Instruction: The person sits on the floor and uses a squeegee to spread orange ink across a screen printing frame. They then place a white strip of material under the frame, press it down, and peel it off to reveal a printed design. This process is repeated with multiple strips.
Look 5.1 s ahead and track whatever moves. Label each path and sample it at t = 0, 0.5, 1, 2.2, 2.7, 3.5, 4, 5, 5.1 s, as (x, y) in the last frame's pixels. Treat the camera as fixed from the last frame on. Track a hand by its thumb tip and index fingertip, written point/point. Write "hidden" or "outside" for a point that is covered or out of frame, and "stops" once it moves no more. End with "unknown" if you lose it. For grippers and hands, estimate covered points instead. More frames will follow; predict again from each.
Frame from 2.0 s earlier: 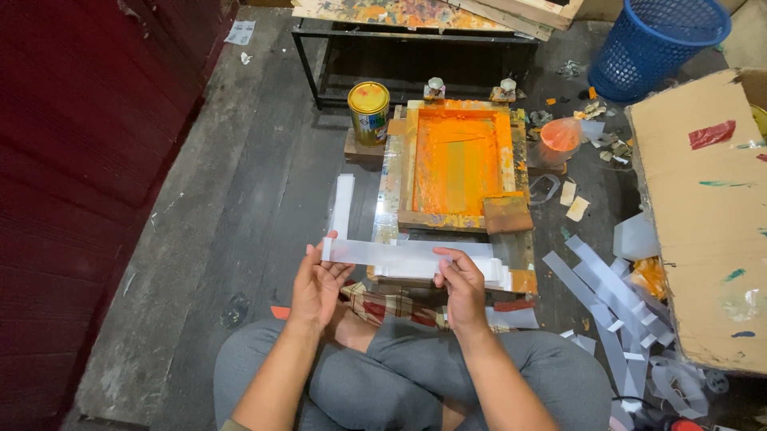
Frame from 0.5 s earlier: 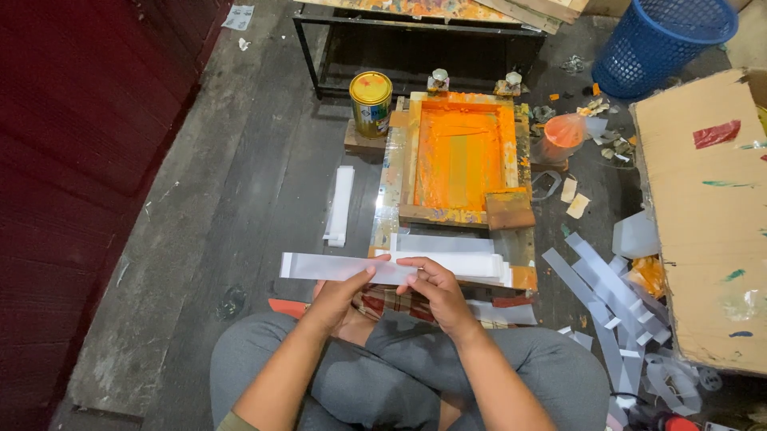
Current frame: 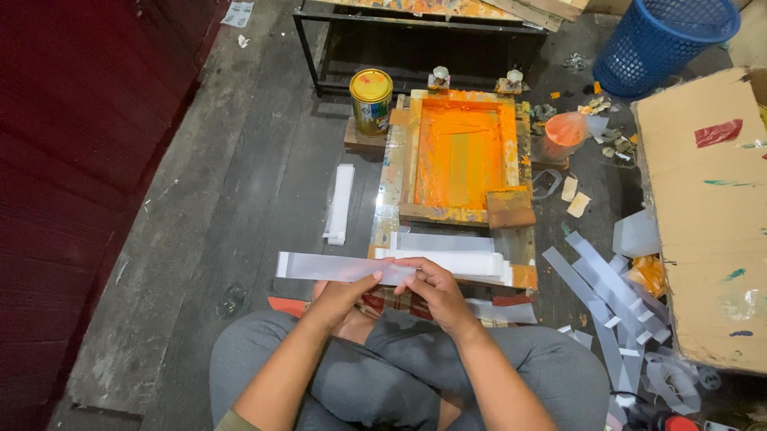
translucent white strip: (348, 269) (344, 268) (352, 267) (392, 254) (395, 251) (393, 248) (396, 251) (416, 254) (417, 254)
left hand: (395, 275)/(390, 265) (398, 286)/(380, 276) (398, 269)/(379, 266) (360, 248)/(361, 251) (351, 246)/(350, 242) (347, 252)/(350, 248) (345, 252)/(352, 244) (349, 258)/(370, 250) (361, 260)/(370, 249)
right hand: (407, 277)/(395, 262) (402, 284)/(392, 264) (410, 277)/(401, 261) (449, 259)/(443, 246) (450, 257)/(445, 245) (451, 256)/(445, 248) (456, 257)/(450, 246) (458, 249)/(468, 243) (459, 249)/(472, 242)

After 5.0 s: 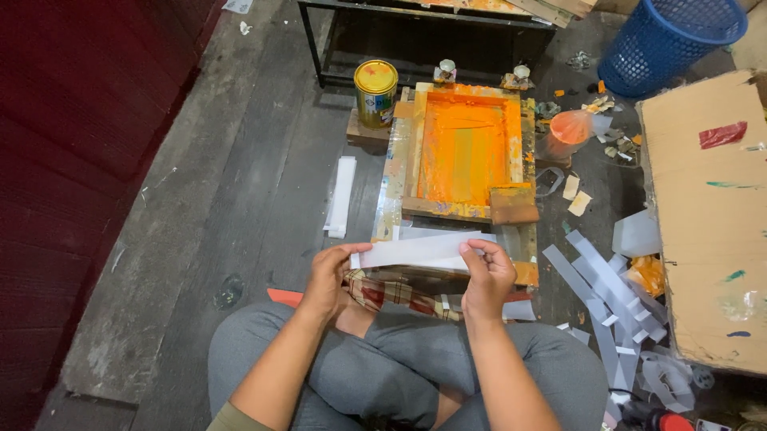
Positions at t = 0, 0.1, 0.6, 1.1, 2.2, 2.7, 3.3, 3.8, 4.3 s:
translucent white strip: (418, 249) (419, 249) (414, 249) (400, 250) (330, 187) (335, 192) (335, 194) (340, 199) hidden
left hand: (352, 251)/(372, 243) (363, 253)/(372, 243) (367, 253)/(357, 233) (349, 253)/(345, 238) (319, 227)/(327, 220) (331, 223)/(330, 218) (345, 231)/(343, 213) (349, 243)/(349, 225) (340, 219)/(337, 198)
right hand: (461, 245)/(471, 239) (461, 245)/(475, 238) (457, 248)/(473, 236) (460, 249)/(459, 241) (344, 154)/(336, 150) (348, 163)/(343, 160) (325, 186)/(329, 168) (331, 189)/(335, 170) (314, 185)/(312, 145)

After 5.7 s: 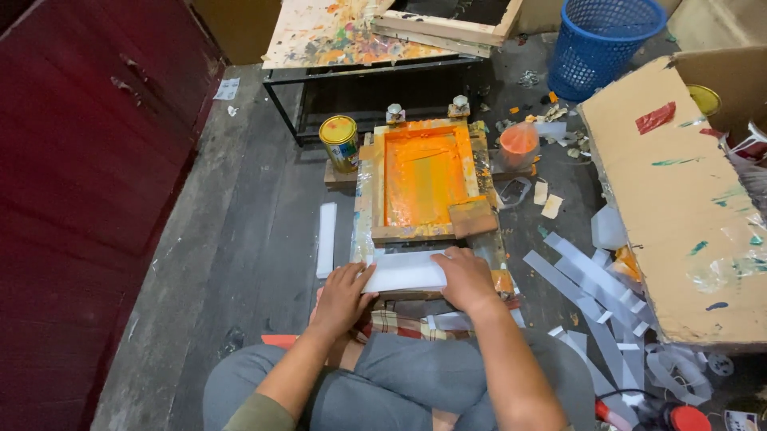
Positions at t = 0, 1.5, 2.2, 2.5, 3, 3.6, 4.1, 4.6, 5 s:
left hand: (374, 293)/(374, 266) (375, 294)/(375, 269) (377, 292)/(378, 266) (379, 295)/(381, 262) (383, 295)/(386, 263) (388, 303)/(387, 263) (384, 290)/(367, 253) (381, 283)/(368, 252) (381, 285)/(373, 255)
right hand: (445, 290)/(434, 262) (445, 287)/(442, 268) (443, 285)/(439, 266) (443, 284)/(437, 263) (442, 285)/(437, 262) (438, 285)/(433, 262) (435, 283)/(433, 255) (428, 283)/(433, 250) (428, 284)/(432, 251)

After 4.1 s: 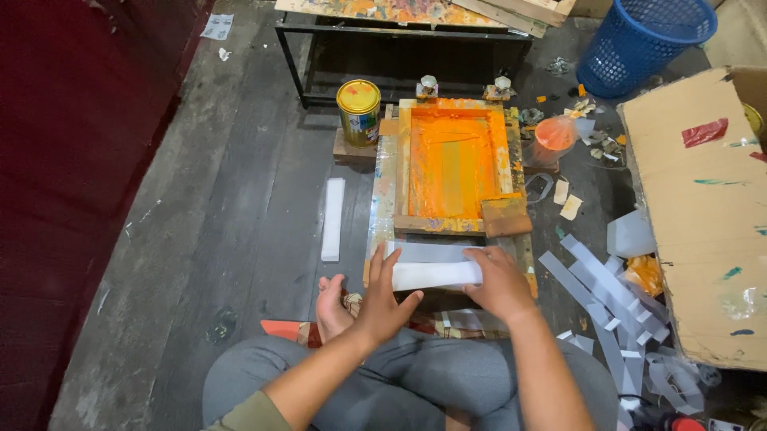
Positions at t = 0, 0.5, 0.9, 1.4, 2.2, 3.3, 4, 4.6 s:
translucent white strip: hidden hidden hidden hidden hidden (437, 266) (441, 257) (448, 254)
left hand: (420, 292)/(400, 247) (419, 285)/(401, 246) (416, 285)/(406, 250) (408, 287)/(410, 267) (409, 279)/(407, 260) (408, 275)/(411, 269) stops
right hand: (467, 285)/(465, 253) (462, 285)/(468, 248) (461, 286)/(466, 249) (468, 285)/(464, 258) (464, 284)/(462, 257) (469, 270)/(458, 257) (471, 258)/(464, 251) (477, 252)/(474, 249)

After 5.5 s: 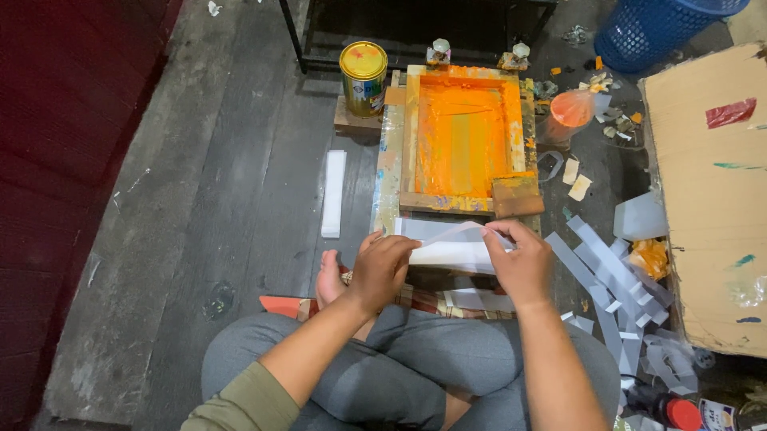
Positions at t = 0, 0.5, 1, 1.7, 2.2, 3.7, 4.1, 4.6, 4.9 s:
translucent white strip: (458, 231) (458, 232) (457, 232) (457, 234) (457, 236) (453, 226) (461, 229) (491, 261) (491, 268)
left hand: (407, 254)/(419, 245) (408, 254)/(420, 246) (408, 253)/(420, 246) (407, 254)/(418, 250) (408, 247)/(413, 245) (391, 228)/(398, 226) (397, 231)/(403, 229) (425, 253)/(430, 253) (430, 259)/(432, 264)
right hand: (487, 233)/(487, 228) (486, 232)/(487, 228) (486, 231)/(487, 228) (487, 236)/(489, 232) (483, 234)/(493, 226) (514, 219)/(503, 224) (492, 229)/(494, 233) (445, 250)/(437, 235) (436, 254)/(427, 247)

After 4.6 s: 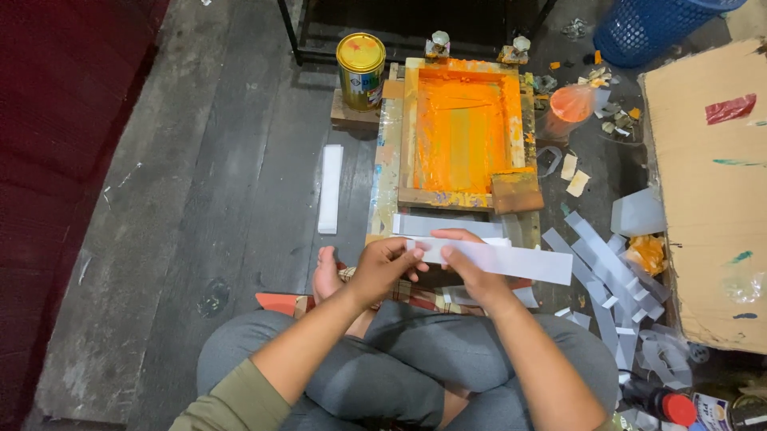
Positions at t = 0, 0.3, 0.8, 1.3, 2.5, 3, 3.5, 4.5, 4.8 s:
translucent white strip: (489, 259) (488, 266) (479, 253) (451, 233) (428, 224) (429, 225) (426, 223) (428, 217) (413, 228)
left hand: (422, 251)/(428, 251) (427, 257)/(429, 261) (413, 242)/(416, 249) (390, 226)/(395, 231) (367, 216)/(374, 223) (369, 216)/(375, 223) (365, 214)/(371, 222) (379, 217)/(388, 222) (385, 226)/(399, 211)
right hand: (443, 248)/(434, 233) (433, 252)/(424, 245) (449, 242)/(440, 233) (472, 231)/(465, 219) (482, 228)/(479, 215) (482, 229)/(479, 216) (483, 228)/(480, 214) (486, 225)/(479, 212) (474, 233)/(467, 219)

